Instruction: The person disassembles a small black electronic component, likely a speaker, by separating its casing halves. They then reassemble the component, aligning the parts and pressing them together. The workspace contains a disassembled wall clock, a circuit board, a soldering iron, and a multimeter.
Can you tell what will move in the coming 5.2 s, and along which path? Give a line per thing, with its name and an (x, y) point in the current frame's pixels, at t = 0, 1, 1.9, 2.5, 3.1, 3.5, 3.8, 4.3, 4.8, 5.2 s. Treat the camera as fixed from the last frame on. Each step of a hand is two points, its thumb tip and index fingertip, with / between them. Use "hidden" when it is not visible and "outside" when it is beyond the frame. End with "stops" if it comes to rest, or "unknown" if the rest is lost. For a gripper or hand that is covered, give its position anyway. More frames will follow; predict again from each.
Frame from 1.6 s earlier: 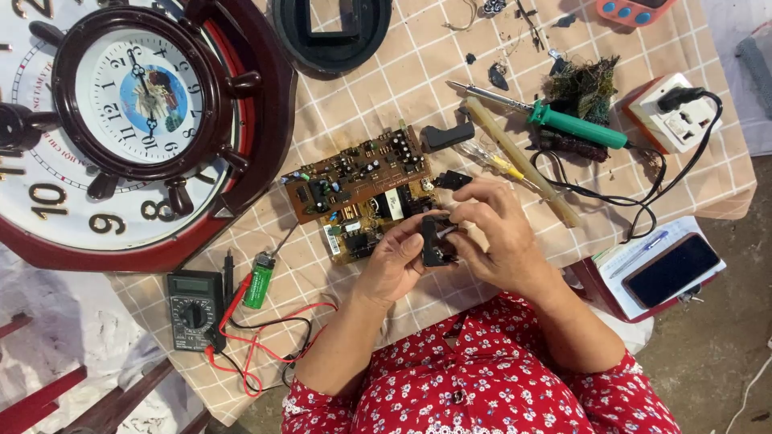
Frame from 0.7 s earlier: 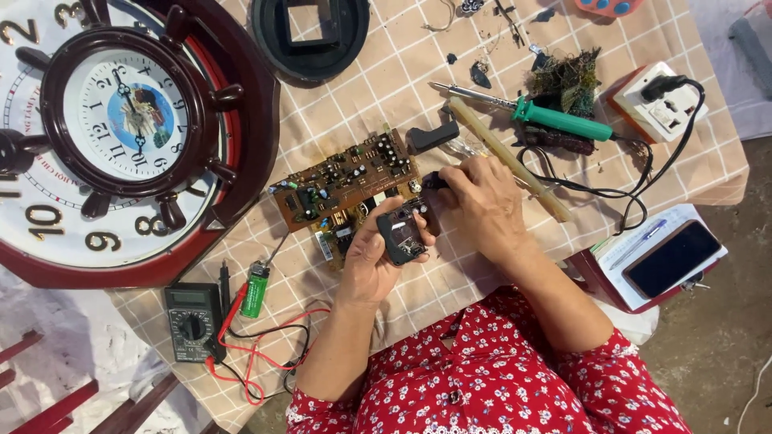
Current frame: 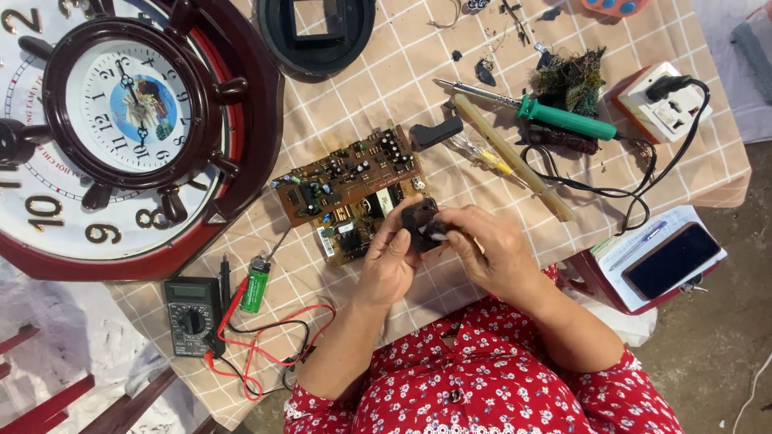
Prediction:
black plastic clock movement casing: (423, 224) (424, 224) (420, 230) (414, 231) (412, 227) (415, 233) (427, 230) (463, 228) (464, 243) (433, 234)
left hand: (403, 234)/(413, 197) (426, 236)/(423, 199) (414, 229)/(419, 203) (410, 235)/(418, 205) (415, 233)/(413, 201) (420, 244)/(414, 211) (428, 243)/(418, 215) (452, 238)/(445, 212) (449, 248)/(445, 222) (439, 241)/(431, 214)
right hand: (451, 229)/(436, 218) (437, 237)/(426, 215) (441, 238)/(426, 212) (452, 230)/(441, 211) (450, 237)/(436, 222) (446, 240)/(434, 216) (450, 253)/(440, 213) (482, 249)/(471, 209) (482, 268)/(478, 223) (460, 245)/(450, 216)

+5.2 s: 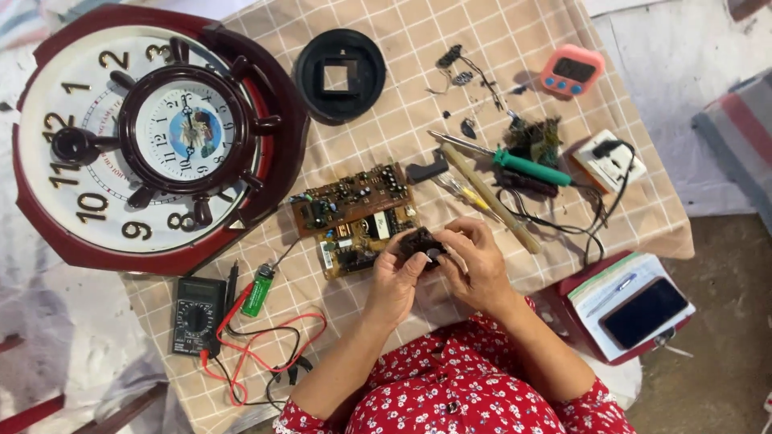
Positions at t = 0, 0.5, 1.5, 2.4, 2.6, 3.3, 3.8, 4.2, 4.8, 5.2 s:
black plastic clock movement casing: (421, 247) (401, 230) (450, 238) (448, 250) (447, 263) (440, 259) (445, 258) (446, 259) (433, 252) (428, 234)
left hand: (426, 254)/(421, 232) (398, 238)/(395, 210) (458, 247)/(451, 236) (452, 262)/(453, 257) (448, 261)/(451, 257) (448, 255)/(449, 249) (448, 250)/(447, 251) (448, 259)/(445, 263) (438, 251)/(438, 242) (420, 248)/(413, 211)
right hand: (442, 255)/(435, 230) (426, 235)/(429, 236) (464, 250)/(462, 242) (468, 244)/(459, 245) (465, 244)/(456, 248) (456, 246)/(452, 247) (462, 240)/(456, 245) (458, 249)/(452, 247) (453, 250)/(453, 246) (470, 249)/(465, 249)

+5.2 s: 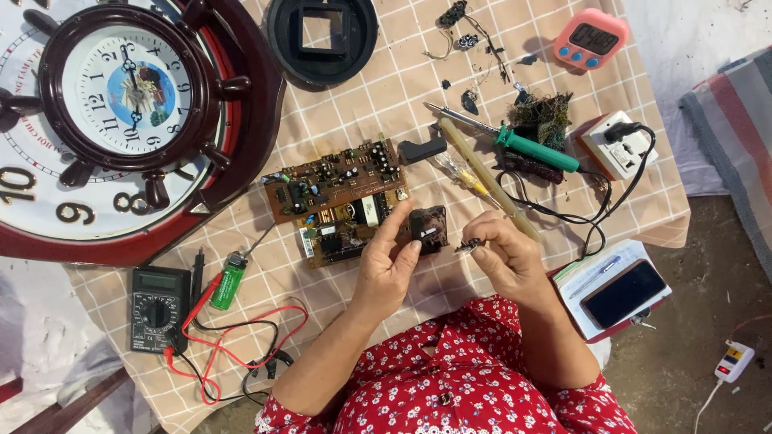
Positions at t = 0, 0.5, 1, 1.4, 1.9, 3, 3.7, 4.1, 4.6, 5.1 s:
black plastic clock movement casing: (427, 229) (439, 252) (428, 241) (423, 239) (420, 240) (413, 237) (396, 244) (396, 243) (409, 257) (426, 255)
left hand: (417, 244)/(410, 201) (431, 258)/(435, 222) (431, 260)/(420, 218) (429, 254)/(416, 218) (421, 252)/(411, 219) (417, 249)/(412, 215) (403, 253)/(397, 225) (405, 256)/(401, 217) (402, 259)/(402, 212) (418, 273)/(426, 239)
right hand: (474, 248)/(468, 247) (458, 255)/(451, 258) (468, 242)/(457, 236) (448, 254)/(444, 241) (443, 249)/(444, 232) (435, 257)/(428, 235) (431, 263)/(421, 250) (422, 271)/(417, 236) (411, 289)/(408, 232) (431, 286)/(438, 231)

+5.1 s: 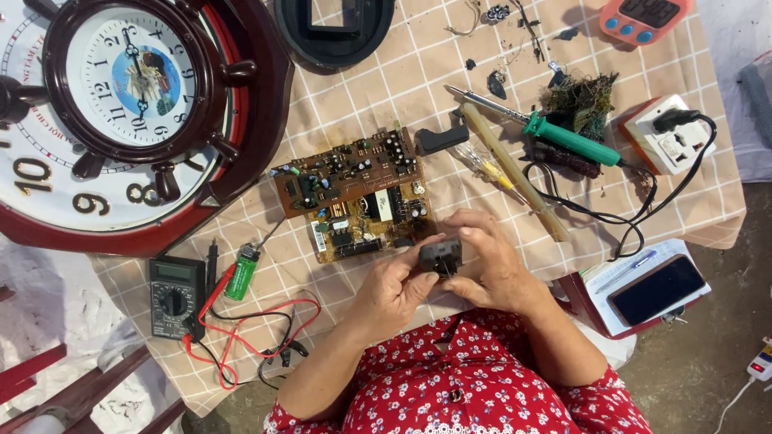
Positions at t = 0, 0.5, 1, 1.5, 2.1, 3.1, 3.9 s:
black plastic clock movement casing: (440, 257) (448, 267) (442, 253) (440, 252) (433, 251) (427, 250) (408, 247)
left hand: (431, 277)/(441, 240) (439, 274)/(462, 257) (433, 258)/(446, 228) (430, 258)/(446, 230) (431, 263)/(433, 216) (429, 257)/(437, 206) (408, 253)/(424, 214)
right hand: (445, 288)/(454, 231) (450, 306)/(445, 241) (452, 292)/(440, 222) (437, 288)/(443, 225) (430, 286)/(439, 227) (513, 78)/(507, 73) (494, 74)/(488, 81)

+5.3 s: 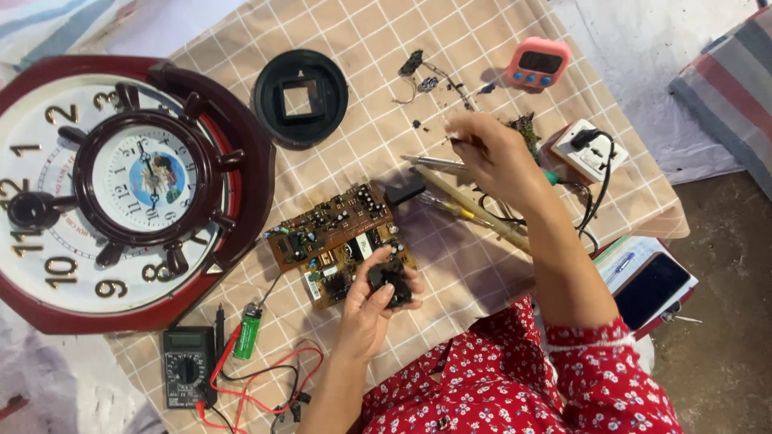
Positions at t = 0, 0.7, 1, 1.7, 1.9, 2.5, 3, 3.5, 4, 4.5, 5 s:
black plastic clock movement casing: (390, 285) (388, 273) (388, 267) (393, 267) (397, 270) (406, 274) (402, 278) (392, 283) stops
small dark plastic fragment: (454, 136) (407, 267) hidden hidden hidden hidden hidden hidden hidden hidden hidden
left hand: (392, 287)/(390, 251) (396, 286)/(383, 245) (395, 276)/(379, 240) (374, 270)/(382, 237) (382, 273)/(386, 239) (392, 271)/(404, 242) (414, 284)/(413, 264) (405, 277)/(407, 270) (402, 285)/(402, 273) (401, 290)/(403, 276) (392, 279)/(395, 262)
right hand: (460, 144)/(449, 128) (406, 277)/(401, 257) (414, 271)/(398, 252) (421, 272)/(426, 271) (426, 267)/(426, 268) (427, 260)/(417, 254) (418, 276)/(409, 260) (411, 282)/(400, 264) (410, 287)/(396, 270) (412, 286)/(396, 271) (412, 289)/(398, 264)

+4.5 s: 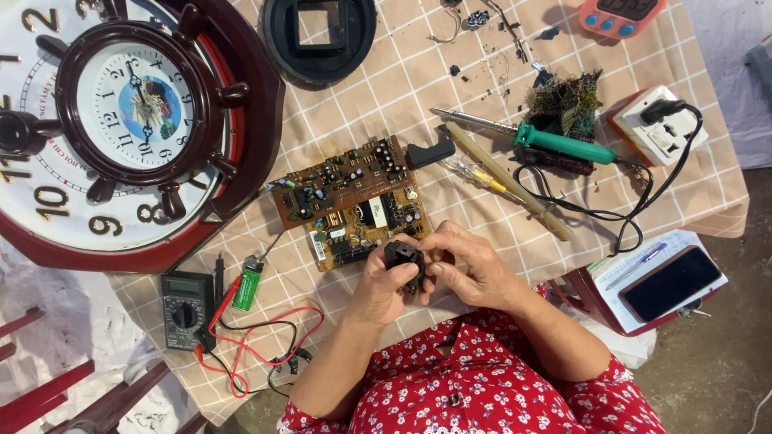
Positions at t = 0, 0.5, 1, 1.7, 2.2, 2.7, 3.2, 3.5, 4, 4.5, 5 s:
black plastic clock movement casing: (404, 262) (404, 258) (420, 255) (422, 242) (417, 247) (432, 255) (436, 277) (429, 292) (415, 314) (435, 276) (414, 250)
left hand: (417, 267)/(421, 250) (409, 254)/(414, 235) (407, 255)/(424, 224) (405, 252)/(418, 212) (400, 254)/(417, 215) (413, 259)/(437, 222) (417, 274)/(438, 251) (420, 290)/(440, 265) (427, 325)/(431, 302) (446, 296)/(452, 269) (416, 246)/(433, 226)
right hand: (432, 267)/(416, 248) (433, 272)/(420, 241) (418, 288)/(419, 224) (444, 278)/(438, 231) (447, 261)/(442, 244) (462, 260)/(457, 249) (451, 272)/(459, 266) (439, 289)/(453, 284) (426, 302)/(424, 291) (456, 258)/(444, 245) (428, 237)/(410, 223)

